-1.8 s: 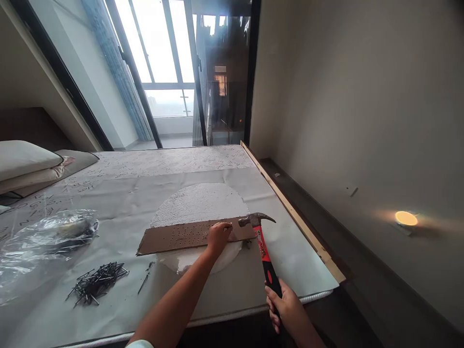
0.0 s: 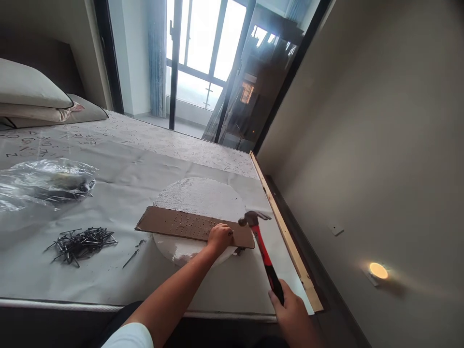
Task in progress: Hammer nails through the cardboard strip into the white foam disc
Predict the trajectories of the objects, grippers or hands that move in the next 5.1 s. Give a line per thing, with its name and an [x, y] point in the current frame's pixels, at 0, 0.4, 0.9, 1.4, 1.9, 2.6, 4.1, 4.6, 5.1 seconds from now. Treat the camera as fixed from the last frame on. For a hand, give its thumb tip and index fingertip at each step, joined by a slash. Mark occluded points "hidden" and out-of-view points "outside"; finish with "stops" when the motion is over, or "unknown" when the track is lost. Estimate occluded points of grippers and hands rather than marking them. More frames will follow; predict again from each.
red and black claw hammer: [266, 259] [254, 267] [253, 263] [258, 267] [261, 263] [263, 260] [260, 262] [272, 246] [264, 254]
dark metal nail: [130, 259] [130, 259] [130, 259] [135, 257] [202, 236] [236, 225] hidden hidden hidden
left hand: [230, 235]/[232, 238] [207, 220]/[215, 209] [123, 268]/[128, 267] [128, 261]/[128, 265] [202, 238]/[203, 240] [235, 226]/[237, 227] [234, 231]/[236, 234] [234, 231]/[237, 232] [225, 225]/[231, 216]
right hand: [270, 290]/[269, 282] [262, 295]/[258, 290] [245, 289]/[245, 292] [251, 287]/[251, 288] [255, 284]/[253, 284] [257, 282]/[256, 284] [268, 286]/[264, 279] [277, 278]/[272, 275] [269, 282]/[265, 274]

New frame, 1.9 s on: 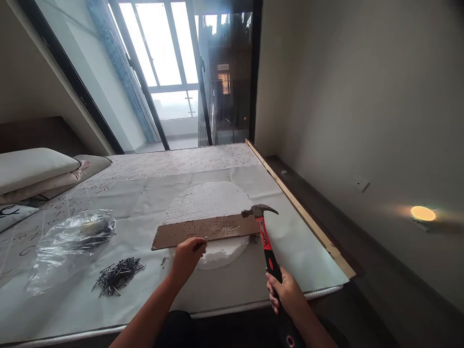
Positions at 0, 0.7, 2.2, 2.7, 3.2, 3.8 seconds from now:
red and black claw hammer: [268, 249] [270, 246] [267, 249] [271, 231] [269, 240] [251, 249]
dark metal nail: [205, 242] [241, 220] hidden hidden hidden hidden
left hand: [204, 244]/[207, 244] [240, 221]/[242, 221] [239, 226]/[243, 228] [240, 226]/[243, 225] [227, 223]/[231, 213] [223, 249]/[228, 245]
right hand: [265, 272]/[266, 272] [266, 269]/[270, 270] [277, 270]/[276, 264] [280, 262]/[279, 259] [278, 267]/[276, 259] [246, 273]/[250, 274]

